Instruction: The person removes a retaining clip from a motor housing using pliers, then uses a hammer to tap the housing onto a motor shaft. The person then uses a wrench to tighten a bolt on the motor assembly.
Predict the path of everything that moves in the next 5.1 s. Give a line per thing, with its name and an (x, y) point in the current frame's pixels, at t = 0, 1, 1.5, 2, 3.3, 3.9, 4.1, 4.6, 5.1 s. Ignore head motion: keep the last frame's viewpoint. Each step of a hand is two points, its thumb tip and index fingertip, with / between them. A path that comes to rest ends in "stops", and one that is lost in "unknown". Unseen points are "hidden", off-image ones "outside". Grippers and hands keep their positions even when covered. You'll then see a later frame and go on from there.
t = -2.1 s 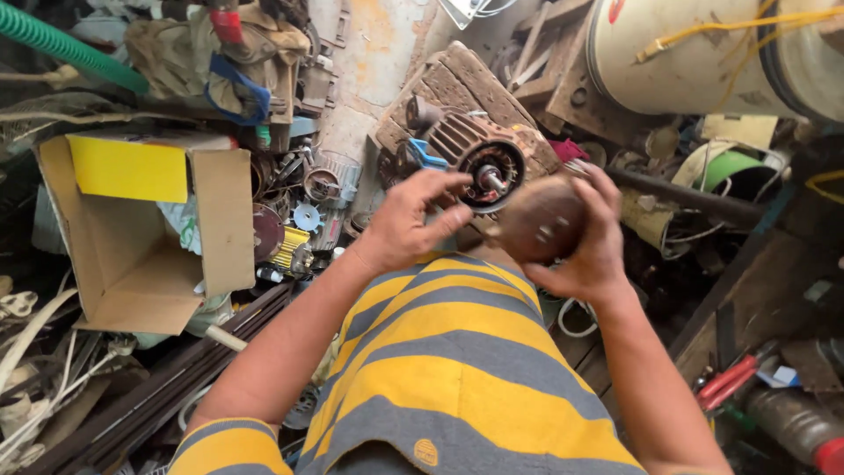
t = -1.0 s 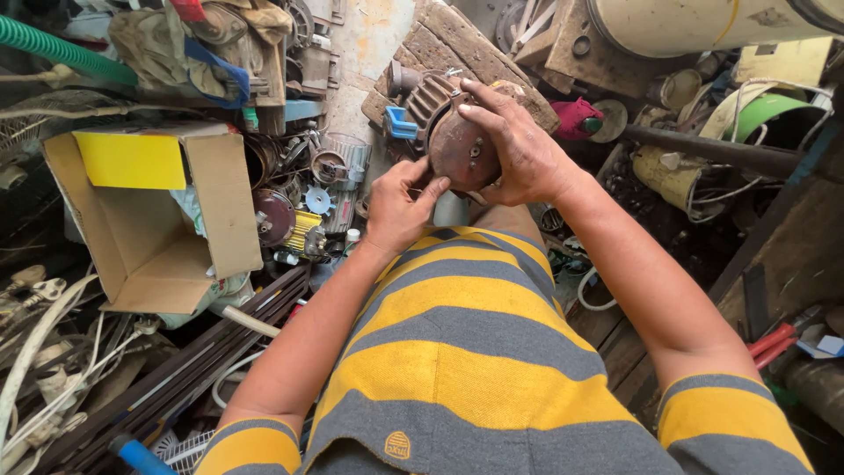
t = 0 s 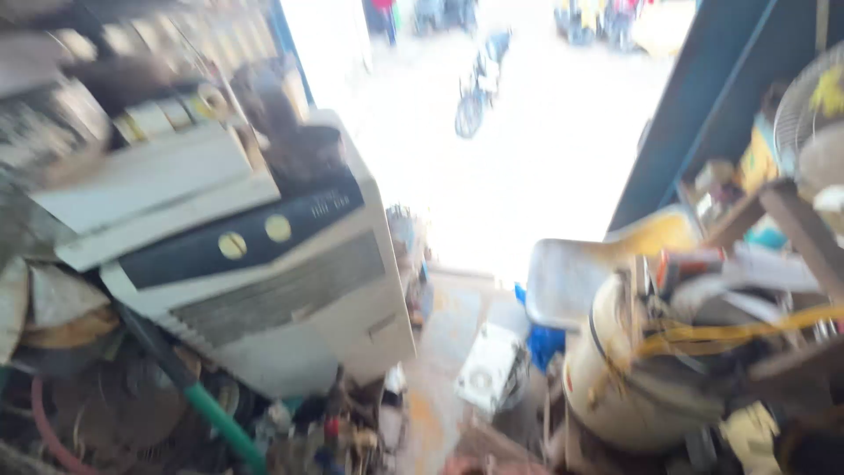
left hand: (497, 469)/(486, 449) outside/(485, 471) outside/(489, 474) outside outside/(491, 471) outside outside/(484, 473) outside outside
right hand: outside/(480, 467) outside/(496, 470) outside/(495, 472) outside/(496, 473) outside/(492, 469) outside outside/(502, 474) outside outside

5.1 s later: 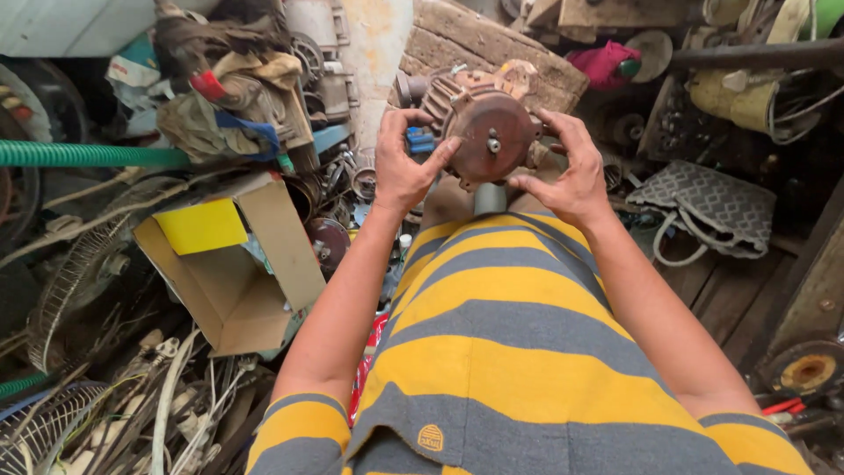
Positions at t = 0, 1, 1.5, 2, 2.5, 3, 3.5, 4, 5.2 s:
round rusty motor end cover: (491, 137) (483, 142) (493, 137) (473, 143) (472, 145) (477, 144) (480, 139) (445, 139) (456, 102)
finned pump motor with blue terminal box: (451, 108) (485, 95) (480, 88) (453, 100) (457, 102) (449, 104) (438, 104) (444, 110) (435, 107)
left hand: (456, 140)/(428, 120) (494, 179)/(507, 113) (494, 181)/(500, 110) (437, 121)/(447, 96) (423, 119)/(424, 91) (473, 157)/(430, 101) (395, 99)/(382, 80) (426, 136)/(401, 89) (446, 96)/(415, 71)
right hand: (511, 183)/(540, 113) (506, 141)/(511, 132) (522, 157)/(538, 115) (450, 189)/(495, 94) (450, 194)/(495, 99) (463, 200)/(497, 91) (470, 190)/(503, 83) (519, 200)/(579, 138) unknown

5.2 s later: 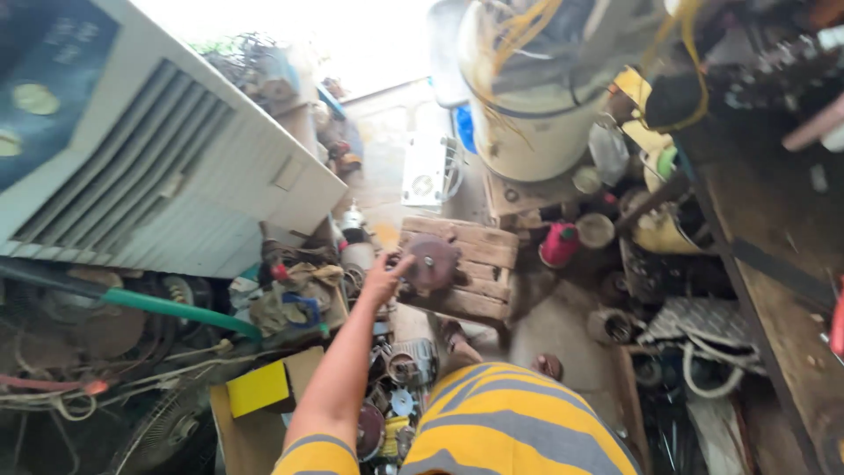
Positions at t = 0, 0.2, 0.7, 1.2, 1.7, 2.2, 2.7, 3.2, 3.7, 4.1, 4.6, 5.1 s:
round rusty motor end cover: (429, 263) (436, 265) (455, 276) (455, 277) (452, 281) (448, 279) (454, 280) (452, 279) (451, 280) (450, 280) (450, 278) (476, 276)
finned pump motor with blue terminal box: (415, 268) (421, 272) (430, 272) (431, 271) (424, 274) (424, 264) (427, 271) (423, 264) (424, 266) (423, 265) (422, 265) (438, 263)
ball-peen hammer with wooden handle: hidden hidden (599, 266) (504, 278) (497, 283) (485, 290) (486, 269) (477, 257) (514, 298) (518, 296) (491, 271) (606, 246)
left hand: (416, 256)/(402, 252) (422, 260)/(406, 254) (444, 280)/(414, 259) (438, 278)/(418, 265) (436, 278)/(415, 266) (433, 277)/(414, 267) (437, 280)/(415, 267) (436, 278)/(413, 268) (435, 279)/(413, 268) (431, 284)/(408, 271) (435, 291)/(420, 290) (463, 292)/(440, 289)

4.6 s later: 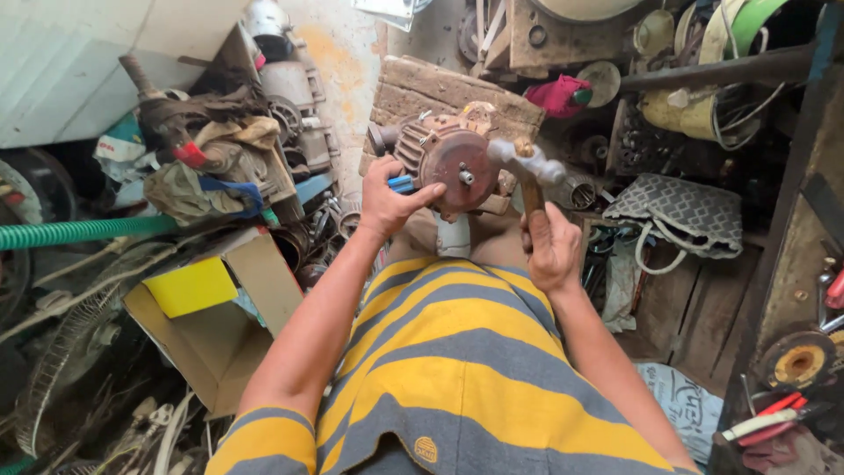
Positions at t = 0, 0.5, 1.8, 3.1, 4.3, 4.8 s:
round rusty motor end cover: (460, 173) (497, 174) (512, 157) (499, 163) (524, 130) (510, 169)
finned pump motor with blue terminal box: (421, 149) (444, 149) (455, 145) (446, 146) (464, 132) (455, 153)
ball-peen hammer with wooden handle: (529, 181) (719, 195) (539, 192) (607, 176) (730, 222) (629, 188)
left hand: (442, 191)/(415, 183) (477, 195)/(444, 185) (456, 152)/(456, 173) (475, 178)/(435, 183) (482, 126)/(466, 150) (465, 168)/(440, 187)
right hand: (540, 215)/(527, 226) (662, 220)/(606, 210) (547, 221)/(539, 244) (617, 210)/(583, 228) (696, 249)/(629, 240) (642, 224)/(595, 239)

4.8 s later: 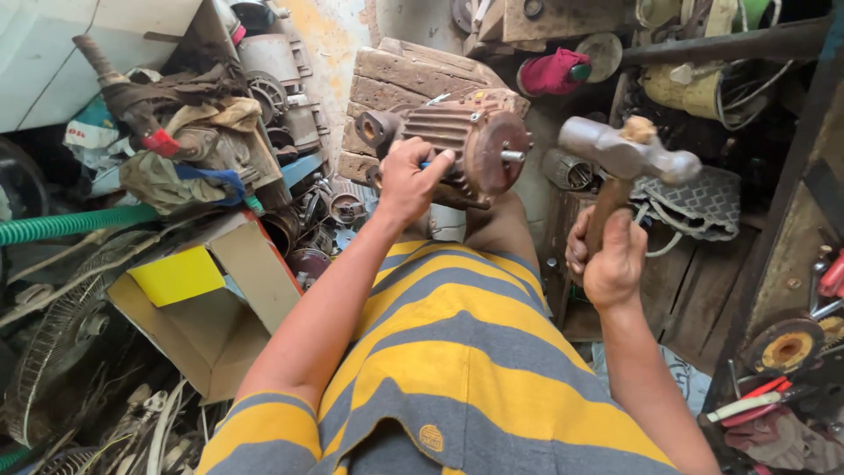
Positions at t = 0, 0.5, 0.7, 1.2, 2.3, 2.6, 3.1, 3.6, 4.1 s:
round rusty motor end cover: (498, 154) (476, 165) (476, 165) (485, 165) (520, 227) (497, 223) (452, 174) (476, 165) (500, 170)
finned pump motor with blue terminal box: (440, 137) (423, 142) (423, 141) (429, 141) (480, 190) (459, 190) (405, 146) (427, 150) (442, 157)
ball-peen hammer with wooden handle: (620, 178) (544, 152) (602, 159) (564, 234) (633, 287) (650, 286) (835, 213) (831, 167) hidden
left hand: (451, 154)/(426, 173) (429, 156)/(404, 174) (426, 159)/(402, 173) (433, 159)/(413, 169) (520, 230)/(486, 224) (505, 233)/(471, 221) (467, 188)/(449, 180) (468, 178)/(456, 157) (369, 124)/(371, 129)
right hand: (631, 217)/(584, 230) (540, 198)/(537, 206) (598, 217)/(562, 229) (570, 260)/(543, 256) (624, 317)/(591, 320) (626, 311)/(593, 312) (742, 239)/(751, 243) (806, 190)/(802, 211) (501, 150)/(500, 141)

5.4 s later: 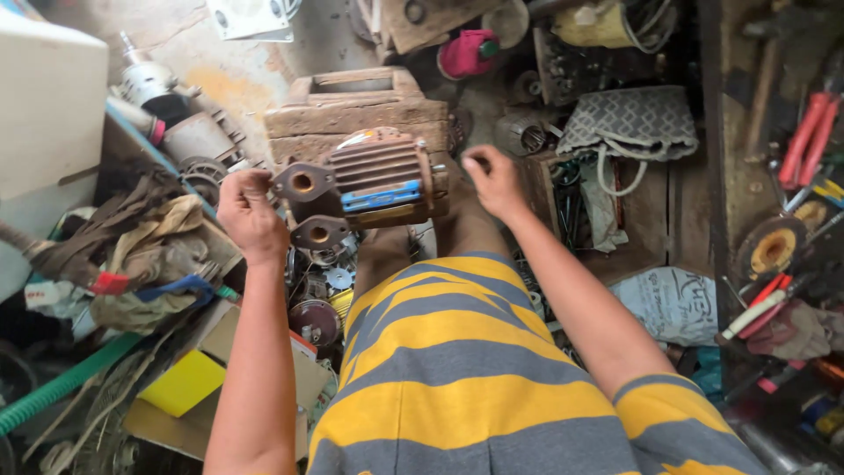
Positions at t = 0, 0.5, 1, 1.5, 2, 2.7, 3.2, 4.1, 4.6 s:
round rusty motor end cover: (427, 178) (422, 175) (418, 172) (397, 175) (389, 178) (413, 171) (417, 170) (416, 160) (425, 163)
finned pump motor with blue terminal box: (369, 181) (366, 185) (365, 170) (347, 169) (340, 171) (362, 177) (366, 175) (368, 165) (372, 174)
ball-peen hammer with wooden handle: (768, 77) (768, 77) (768, 77) (780, 67) outside (769, 9) stops
left hand: (254, 160)/(272, 168) (204, 202)/(249, 188) (394, 178)/(374, 149) (402, 164)/(368, 135) (393, 167)/(362, 136) (420, 185)/(388, 134) (425, 190)/(390, 131) (423, 174)/(395, 143) (425, 171)/(401, 143)
right hand: (454, 148)/(457, 143) (433, 146)/(437, 141) (689, 148)/(695, 149) (728, 104)/(761, 89) (724, 36)/(747, 27) outside (415, 127)/(413, 114) (409, 126)/(403, 112) (407, 110)/(411, 118)

